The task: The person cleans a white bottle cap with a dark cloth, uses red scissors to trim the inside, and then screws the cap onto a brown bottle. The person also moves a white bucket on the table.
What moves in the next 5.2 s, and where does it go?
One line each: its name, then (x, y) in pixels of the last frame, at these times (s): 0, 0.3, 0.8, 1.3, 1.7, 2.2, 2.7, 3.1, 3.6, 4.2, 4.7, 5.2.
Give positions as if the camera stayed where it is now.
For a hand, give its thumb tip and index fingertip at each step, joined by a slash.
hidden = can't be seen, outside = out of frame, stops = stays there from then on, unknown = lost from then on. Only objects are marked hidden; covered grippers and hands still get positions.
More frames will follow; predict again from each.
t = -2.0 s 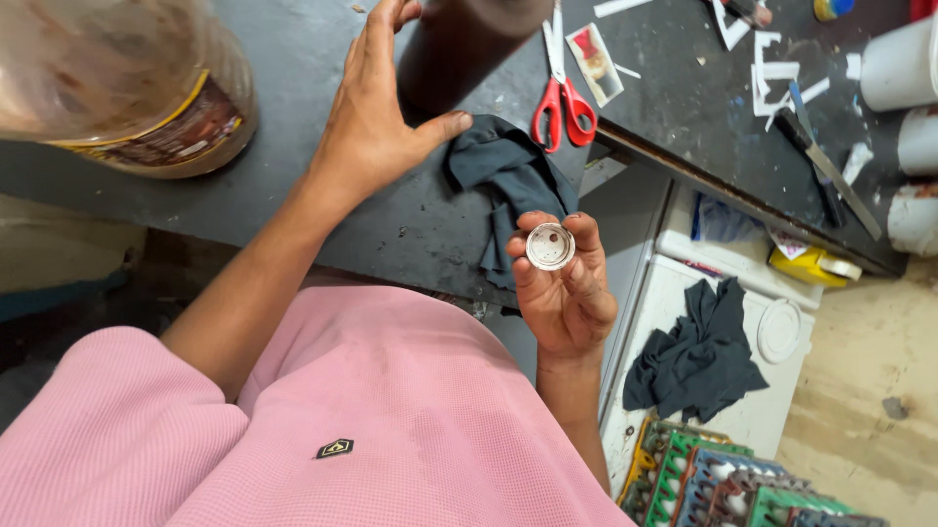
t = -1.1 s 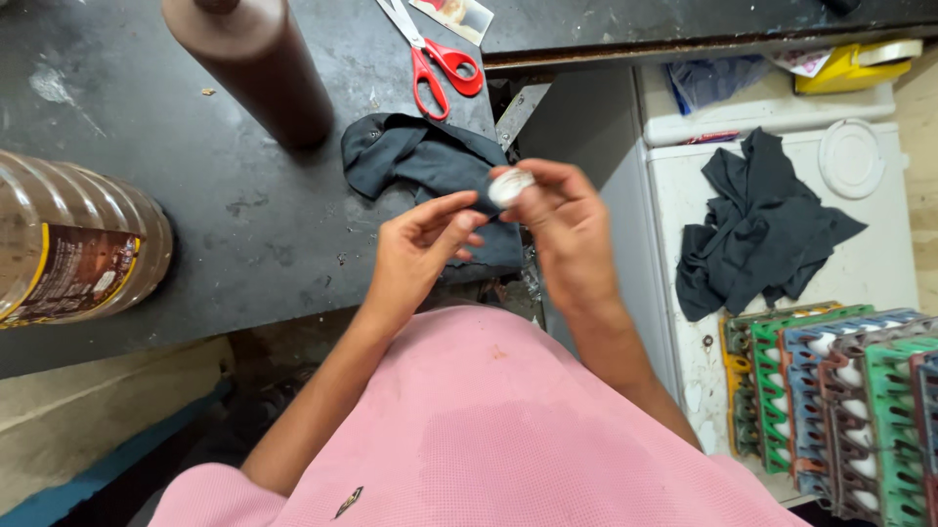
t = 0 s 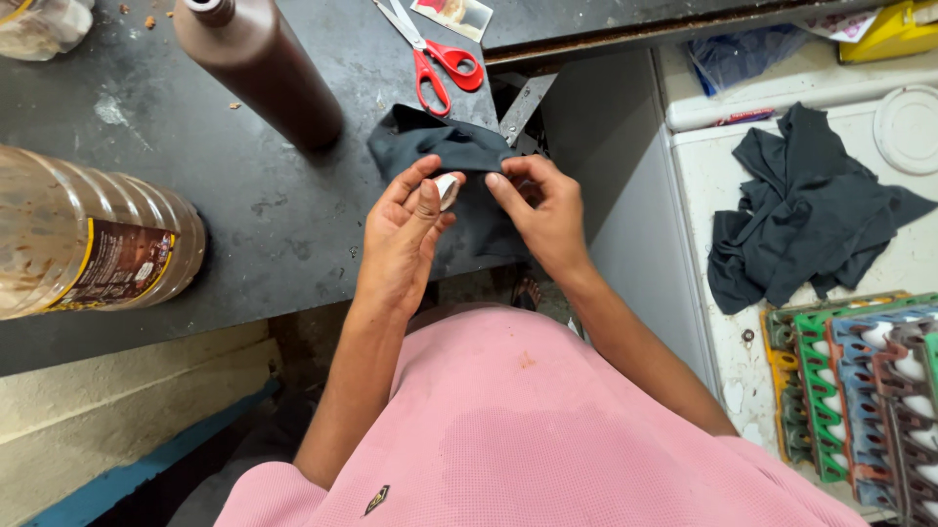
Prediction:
white bottle cap: (444, 190) (444, 185) (439, 188) (461, 162) (464, 177) (497, 158) (494, 162) (500, 174) (505, 180) (514, 168) (507, 151) (502, 172)
dark cloth: (447, 151) (467, 155) (465, 162) (496, 206) (506, 169) (514, 202) (498, 223) (516, 158) (495, 206) (506, 218) (491, 229) (501, 247)
left hand: (429, 182)/(437, 162) (433, 190)/(445, 167) (430, 200)/(442, 161) (450, 178)/(459, 143) (454, 182)/(467, 157) (485, 173)/(504, 147) (475, 160)/(495, 147) (486, 185)/(494, 162) (490, 183)/(490, 173) (504, 176)/(499, 165) (467, 146)/(469, 138) (491, 182)/(508, 158)
right hand: (492, 183)/(498, 177) (467, 212)/(451, 194) (445, 221)/(433, 205) (465, 197)/(463, 173) (467, 201)/(464, 185) (502, 187)/(501, 167) (486, 197)/(478, 177) (508, 199)/(505, 181) (492, 217)/(486, 198) (503, 196)/(504, 185) (530, 197)/(522, 175) (534, 204)/(516, 194)

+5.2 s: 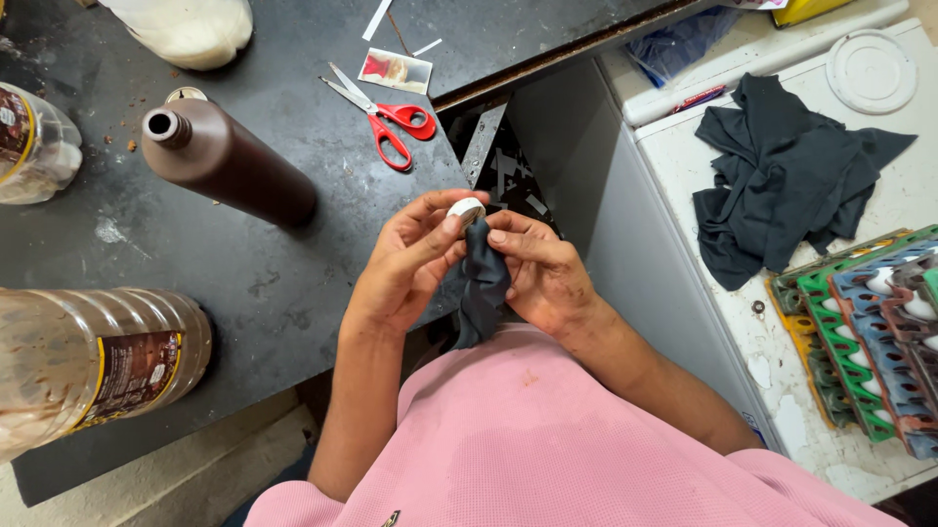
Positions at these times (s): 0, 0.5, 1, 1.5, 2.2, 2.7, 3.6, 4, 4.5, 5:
white bottle cap: (465, 211) (431, 223) (449, 253) (480, 278) (523, 258) (500, 272) (489, 249) (501, 264) (510, 251) (519, 264)
dark cloth: (482, 278) (563, 195) (570, 232) (540, 264) (560, 221) (548, 263) (531, 218) (527, 216) (531, 214) (530, 227)
left hand: (455, 222)/(468, 196) (410, 244)/(425, 191) (436, 284)/(431, 238) (474, 303)/(484, 255) (528, 267)/(534, 231) (482, 254)/(513, 261) (469, 216)/(501, 239) (498, 241)/(512, 251) (502, 245)/(514, 242) (507, 238)/(524, 262)
right hand: (502, 232)/(484, 226) (678, 162)/(664, 144) (595, 253)/(585, 240) (494, 309)/(495, 291) (553, 252)/(538, 259) (534, 295)/(516, 281) (518, 235)/(522, 218) (519, 246)/(525, 235) (529, 239)/(529, 244) (540, 245)/(535, 235)

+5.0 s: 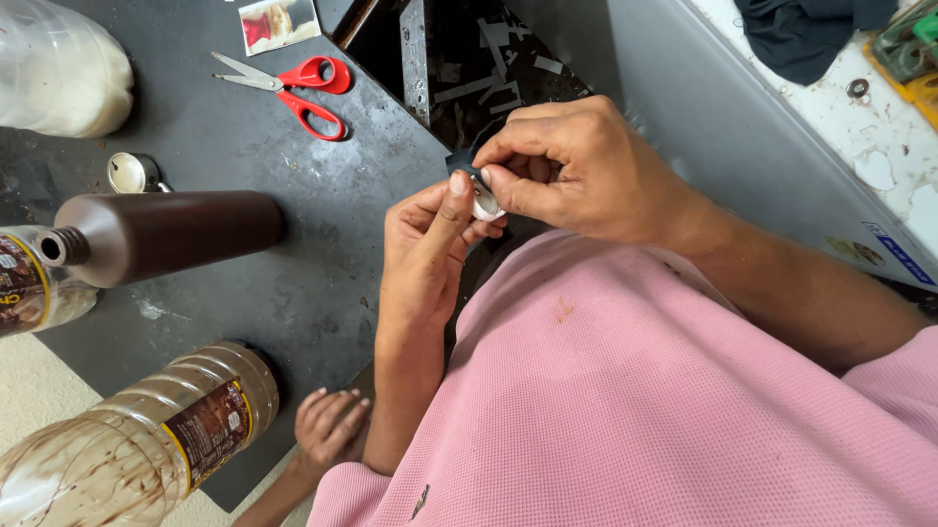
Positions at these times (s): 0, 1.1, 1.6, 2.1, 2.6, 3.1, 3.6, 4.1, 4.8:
white bottle cap: (485, 201) outside outside outside outside outside outside outside outside
dark cloth: (466, 161) outside outside outside outside outside outside outside outside
left hand: (456, 179)/(492, 193) outside outside outside outside outside outside outside outside
right hand: (486, 179)/(478, 167) outside outside outside outside outside outside outside outside

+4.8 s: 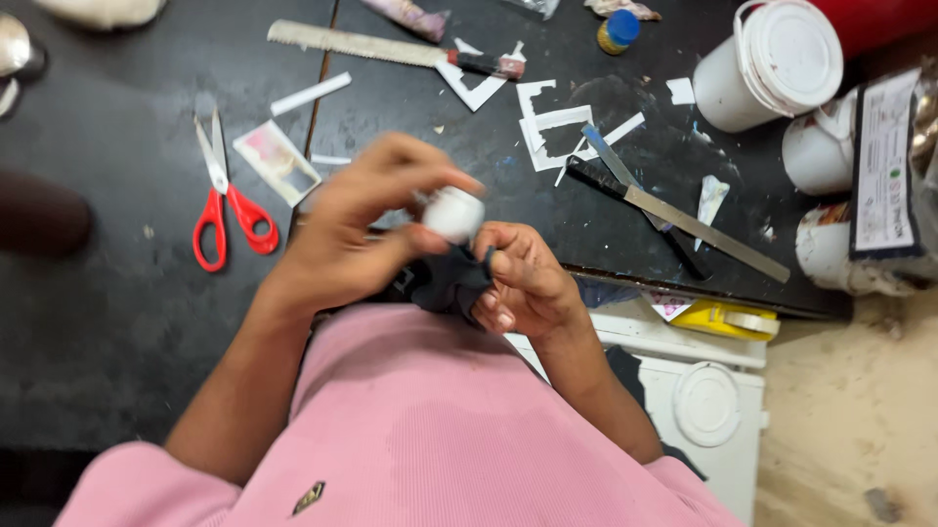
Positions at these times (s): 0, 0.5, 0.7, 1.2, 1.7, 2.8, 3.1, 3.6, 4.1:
white bottle cap: (453, 215) (279, 141) (301, 158) (368, 181) (420, 162) (509, 148) (482, 139) (536, 164) (553, 174)
dark cloth: (451, 281) (492, 145) (455, 82) stops
brown bottle: (40, 214) (40, 214) (40, 214) (40, 214) outside (434, 156) (445, 153) (466, 135) (486, 144)
left hand: (441, 244)/(456, 185) (236, 158)/(306, 123) (256, 163)/(323, 137) (340, 182)/(364, 166) (31, 160)/outside (450, 201)/(415, 106) (457, 204)/(419, 107) (486, 168)/(470, 83) (517, 188)/(497, 90)
right hand: (503, 253)/(484, 258) (559, 87)/(559, 62) (433, 167)/(426, 125) (362, 197)/(358, 149) (418, 173)/(422, 142) (498, 170)/(508, 125) (471, 157)/(470, 117) (516, 138)/(515, 138) (523, 135)/(535, 128)

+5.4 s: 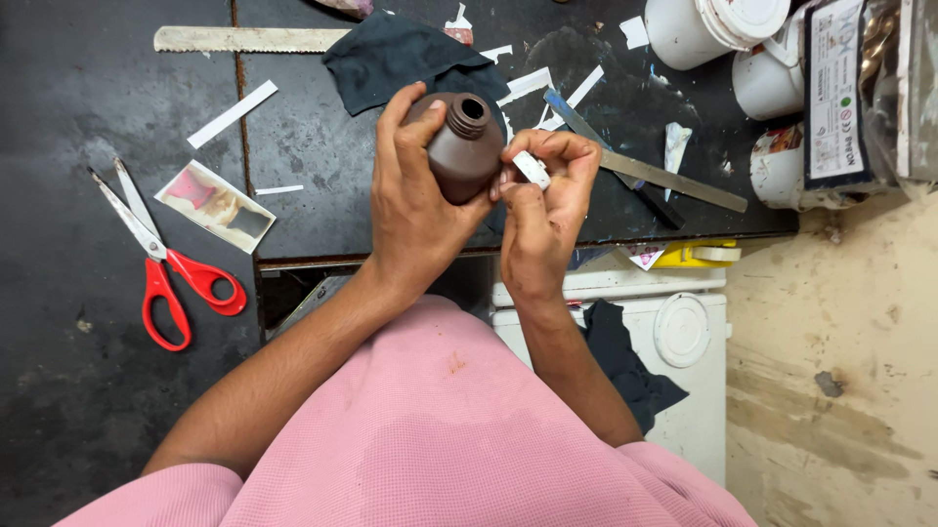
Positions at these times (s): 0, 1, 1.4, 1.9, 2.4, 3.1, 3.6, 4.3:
white bottle cap: (531, 170) (471, 201) (447, 211) (454, 206) (458, 204) (448, 202) (452, 219) (447, 172)
brown bottle: (457, 146) (433, 213) (424, 216) (431, 213) (432, 211) (418, 206) (411, 215) (404, 193)
left hand: (505, 178)/(435, 108) (479, 252)/(407, 169) (474, 257)/(392, 162) (476, 261)/(397, 160) (471, 256)/(396, 155) (449, 259)/(405, 167) (445, 259)/(402, 168) (444, 250)/(402, 156)
right hand: (509, 166)/(538, 146) (475, 223)/(479, 187) (460, 227)/(437, 186) (418, 235)/(464, 175) (421, 212)/(466, 179) (412, 222)/(463, 180) (429, 224)/(472, 186) (405, 165)/(461, 173)

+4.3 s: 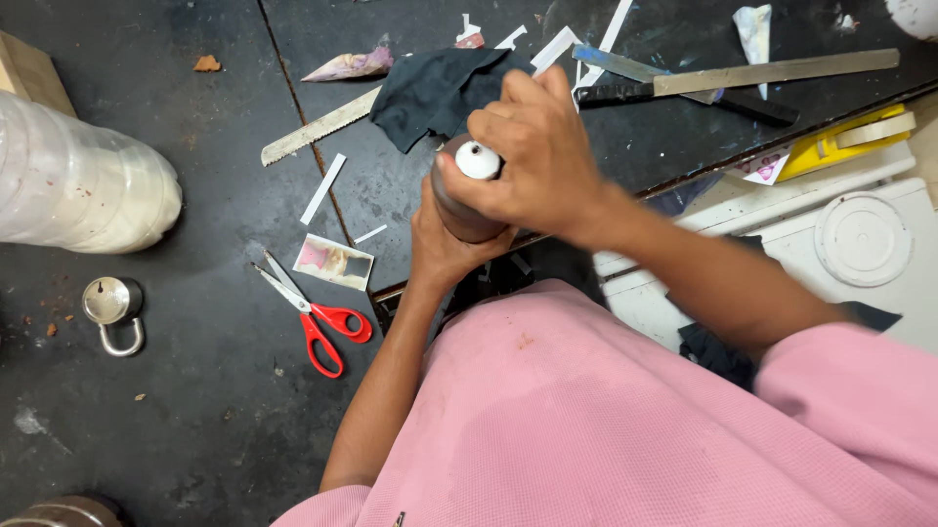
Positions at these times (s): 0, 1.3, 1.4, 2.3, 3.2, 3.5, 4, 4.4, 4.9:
white bottle cap: (478, 160) (483, 190) (484, 188) (501, 192) (503, 188) (502, 189) (502, 189) (502, 189) (502, 179)
brown bottle: (466, 193) (459, 212) (462, 213) (490, 217) (491, 216) (490, 217) (489, 217) (490, 216) (494, 210)
left hand: (519, 231)/(454, 162) (512, 238)/(466, 178) (514, 236)/(466, 175) (514, 232)/(478, 180) (514, 227)/(481, 182) (512, 228)/(479, 183) (514, 229)/(479, 185) (518, 233)/(475, 181) (521, 245)/(476, 174)
right hand: (441, 168)/(491, 155) (451, 191)/(483, 178) (454, 190)/(488, 177) (468, 191)/(512, 175) (469, 188)/(517, 170) (468, 188)/(516, 171) (468, 189)/(516, 172) (468, 190)/(516, 173) (457, 180)/(507, 165)

